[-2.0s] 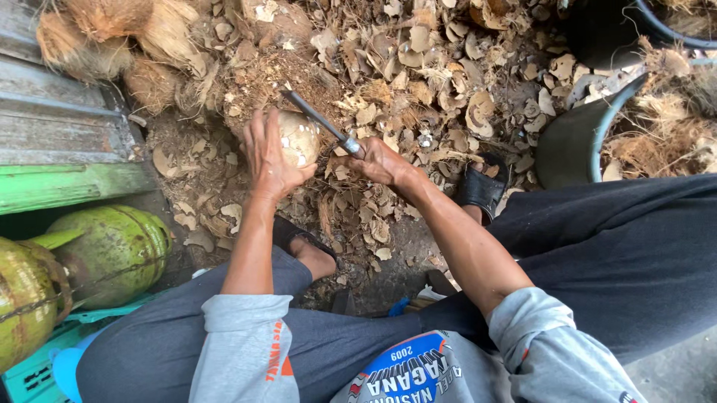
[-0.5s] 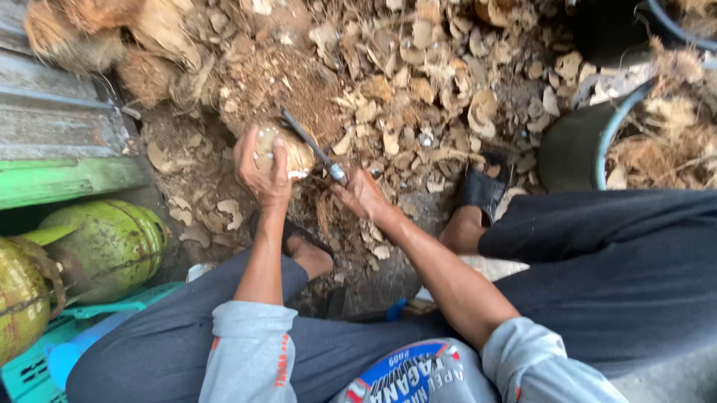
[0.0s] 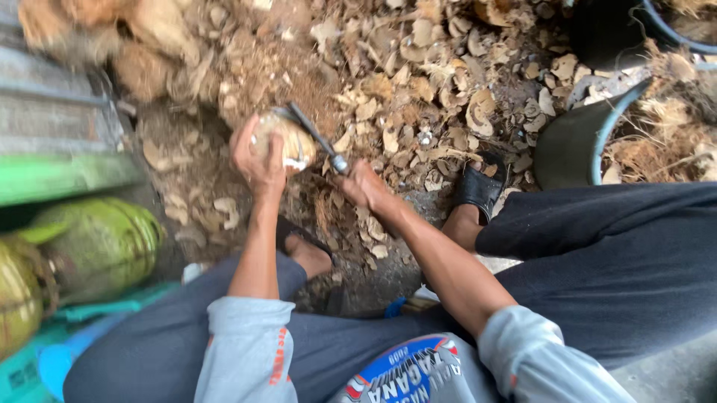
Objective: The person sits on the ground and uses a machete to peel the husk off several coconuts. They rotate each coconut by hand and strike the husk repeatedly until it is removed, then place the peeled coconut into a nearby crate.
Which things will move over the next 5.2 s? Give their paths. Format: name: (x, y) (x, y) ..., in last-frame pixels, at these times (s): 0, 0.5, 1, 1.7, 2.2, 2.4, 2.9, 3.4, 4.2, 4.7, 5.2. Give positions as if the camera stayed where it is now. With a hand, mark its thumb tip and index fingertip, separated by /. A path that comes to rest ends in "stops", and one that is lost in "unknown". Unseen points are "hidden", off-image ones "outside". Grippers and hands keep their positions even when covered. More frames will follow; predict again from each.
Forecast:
cleaver-style machete: (333, 157) (340, 161) (342, 153) (351, 141) (349, 143) (345, 155) (338, 154) (360, 146) (370, 96) stops
large dehusked coconut: (285, 140) (283, 137) (291, 138) (291, 129) (290, 125) (288, 127) (293, 124) (287, 132) (305, 141) (298, 145) (288, 141)
left hand: (277, 135)/(261, 120) (312, 148)/(242, 135) (302, 129)/(266, 113) (286, 110)/(266, 108) (268, 103)/(259, 100) (260, 109)/(257, 111) (270, 106)/(260, 106) (300, 117)/(264, 114) (306, 161)/(278, 107) (289, 161)/(277, 105) (248, 151)/(268, 115)
right hand: (334, 178)/(335, 174) (333, 180)/(347, 184) (333, 172)/(350, 182) (344, 168)/(348, 170) (343, 163)/(344, 157) (338, 178)/(340, 186) (335, 174)/(337, 181) (360, 171)/(361, 170) (343, 157)/(342, 109) (375, 148)/(347, 123) (381, 131)/(359, 115)

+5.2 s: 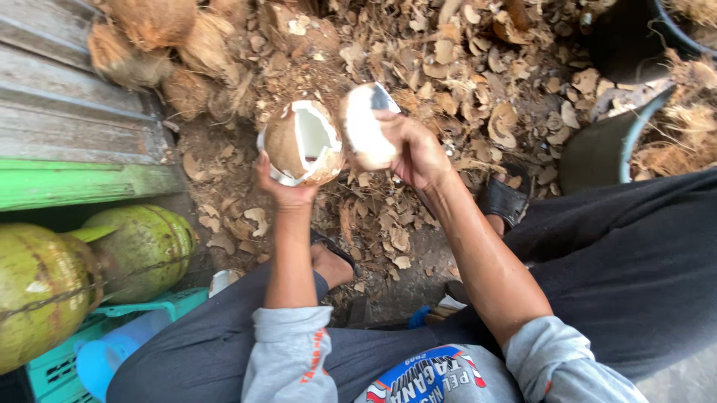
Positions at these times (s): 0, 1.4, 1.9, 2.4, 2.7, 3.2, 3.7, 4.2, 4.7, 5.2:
cleaver-style machete: (379, 99) (379, 99) (379, 99) (379, 99) (379, 99) (389, 120) (388, 121) (389, 137) (380, 160) (381, 161)
large dehusked coconut: (301, 143) (182, 399) hidden hidden hidden hidden (117, 316) stops
curved coconut fragment: (367, 127) (389, 136) (369, 142) (340, 140) (347, 136) (332, 124) (338, 131) (346, 134) (336, 139) (338, 139)
left hand: (264, 153)/(282, 120) outside (173, 325)/(147, 336) (319, 207)/(305, 183) (318, 141)/(328, 138) (312, 139)/(306, 120) (326, 145)/(312, 118) (323, 124)/(330, 123) (329, 132)/(325, 139) (328, 142)/(333, 139)
right hand: (390, 130)/(369, 117) (389, 125)/(399, 126) (380, 153)/(377, 126) (333, 150)/(337, 130) (351, 149)/(351, 124) (401, 164)/(414, 143) (378, 141)/(390, 141) (389, 159)/(395, 152) (382, 181)/(391, 181) (381, 182)/(388, 182)

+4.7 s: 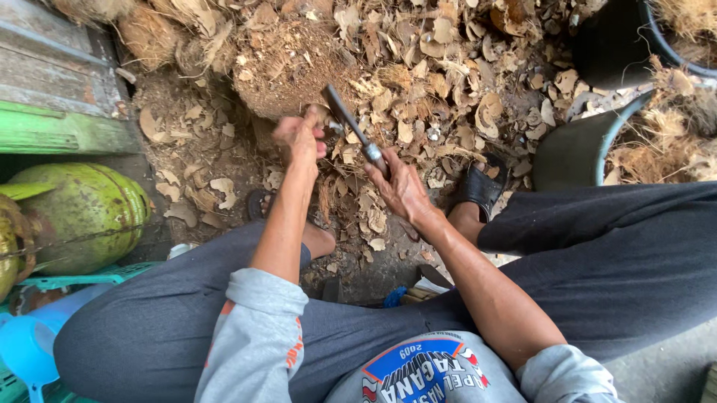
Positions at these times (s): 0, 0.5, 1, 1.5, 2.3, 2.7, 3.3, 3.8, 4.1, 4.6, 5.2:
cleaver-style machete: (367, 147) (368, 148) (372, 145) (363, 129) (351, 134) (357, 125) (362, 119) (364, 129) (364, 122) (348, 139) (378, 119)
curved coconut fragment: (322, 121) (323, 121) (330, 128) (305, 105) (307, 110) (313, 106) (313, 104) (312, 111) (306, 121) (287, 133) (303, 138)
left hand: (315, 112)/(309, 120) (312, 123)/(317, 121) (321, 115)/(330, 126) (286, 107)/(299, 113) (294, 110)/(304, 114) (295, 104)/(305, 106) (296, 98)/(308, 105) (292, 108)/(306, 116) (288, 111)/(289, 110) (273, 124)/(267, 130) (300, 140)/(270, 108)
right hand: (368, 168)/(377, 170) (367, 170)/(374, 170) (372, 162)/(374, 164) (360, 147)/(366, 147) (352, 151)/(357, 154) (353, 141)/(358, 139) (358, 133)/(366, 140) (357, 148)/(373, 156) (356, 140)/(369, 148) (342, 161)/(361, 167) (366, 141)/(377, 150)

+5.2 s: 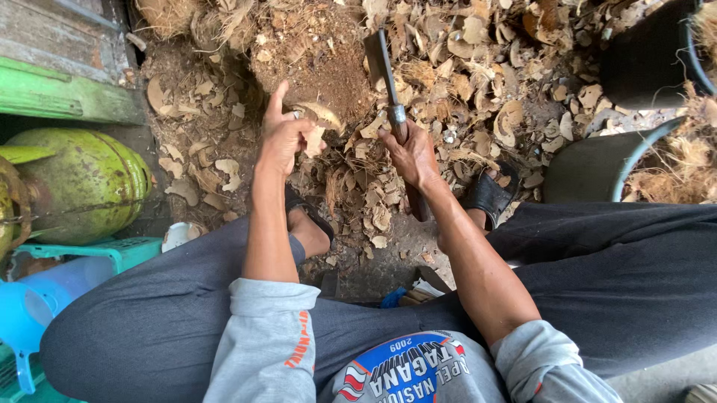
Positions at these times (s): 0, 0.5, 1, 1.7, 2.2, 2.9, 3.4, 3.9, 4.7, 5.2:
cleaver-style machete: (395, 110) (359, 133) (362, 132) (362, 127) (360, 125) (366, 112) (356, 127) (364, 127) (379, 121) (372, 136)
curved coconut fragment: (315, 121) (321, 109) (323, 99) (323, 95) (321, 95) (319, 92) (322, 105) (330, 108) (344, 126) (340, 124)
left hand: (313, 122)/(284, 84) (319, 107)/(314, 100) (325, 97)/(327, 94) (323, 108)/(331, 104) (321, 112)/(331, 110) (317, 108)/(328, 111) (324, 99)/(333, 110) (295, 98)/(313, 99) (339, 136)/(320, 116) (334, 126)/(333, 132)
right hand: (381, 132)/(391, 142) (355, 151)/(364, 155) (360, 149)/(371, 153) (359, 145)/(369, 150) (360, 144)/(366, 151) (361, 135)/(368, 141) (359, 142)/(367, 148) (362, 143)/(372, 155) (372, 144)/(390, 155) (363, 159)/(384, 167)

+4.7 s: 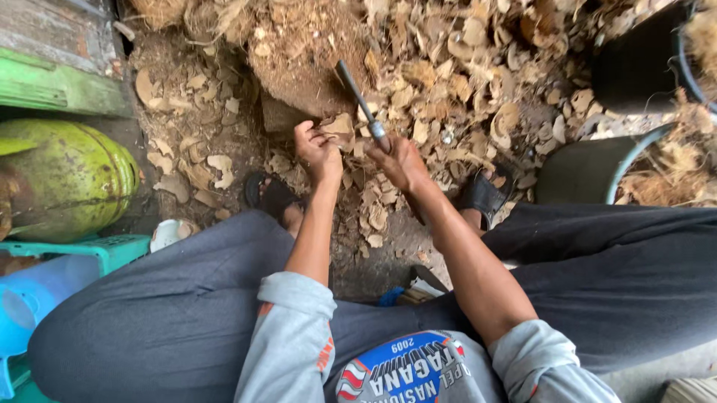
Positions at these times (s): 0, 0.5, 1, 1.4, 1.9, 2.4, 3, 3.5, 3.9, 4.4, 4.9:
cleaver-style machete: (374, 127) (367, 141) (367, 133) (361, 131) (354, 135) (369, 123) (358, 130) (353, 133) (369, 132) (376, 123) (394, 131)
curved coconut fragment: (337, 130) (333, 128) (315, 118) (318, 98) (323, 102) (327, 98) (326, 97) (323, 107) (324, 101) (303, 100) (196, 242)
left hand: (332, 140)/(313, 119) (327, 130)/(326, 136) (321, 118)/(324, 112) (315, 108)/(317, 102) (326, 110)/(330, 106) (329, 107)/(333, 101) (332, 104)/(338, 101) (329, 108)/(336, 106) (326, 119)/(329, 119) (289, 115)/(292, 108) outside
right hand: (367, 149)/(383, 161) (357, 164)/(378, 172) (357, 159)/(378, 170) (352, 155)/(372, 168) (348, 151)/(361, 158) (361, 140)/(374, 157) (354, 149)/(369, 160) (359, 149)/(364, 154) (360, 153)/(374, 167) (368, 146)/(386, 154) (384, 151)/(391, 157)

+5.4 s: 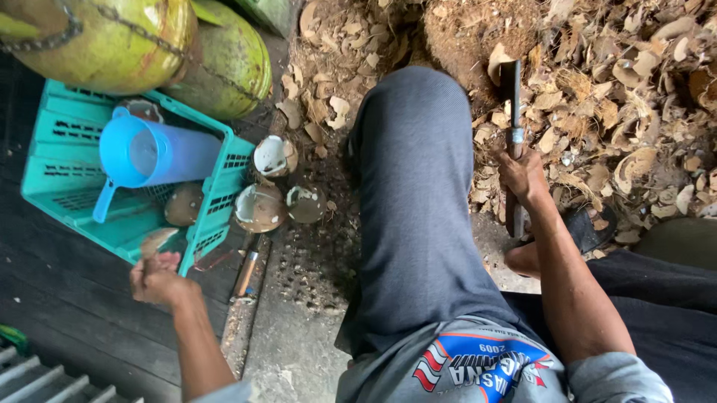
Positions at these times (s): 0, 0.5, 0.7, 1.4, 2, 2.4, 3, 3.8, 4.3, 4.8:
cleaver-style machete: (515, 132) (522, 136) (517, 137) (493, 133) (507, 111) (510, 113) (629, 116) (514, 95) (497, 98) (491, 96)
half coconut with white flesh: (274, 156) (274, 156) (274, 156) (274, 156) (274, 156) (278, 155) (280, 139) (466, 33) (436, 38) (440, 41)
small coconut shell piece: (305, 204) (305, 204) (305, 204) (305, 208) (267, 264) hidden hidden hidden hidden hidden
left hand: (148, 251)/(152, 253) (312, 203)/(289, 193) (332, 202)/(294, 191) (328, 207)/(293, 217) (294, 222)/(249, 236) (308, 170)/(259, 157) (290, 136)/(255, 126) (435, 83)/outside (427, 55)/(385, 5) (406, 44)/outside
right hand: (496, 150)/(503, 165) (499, 158)/(508, 168) (498, 158)/(506, 167) (479, 147)/(488, 158) (483, 124)/(494, 133) (488, 132)/(493, 140) (585, 121)/(585, 132) (489, 107)/(492, 125) (476, 116)/(485, 134) (471, 112)/(480, 133)

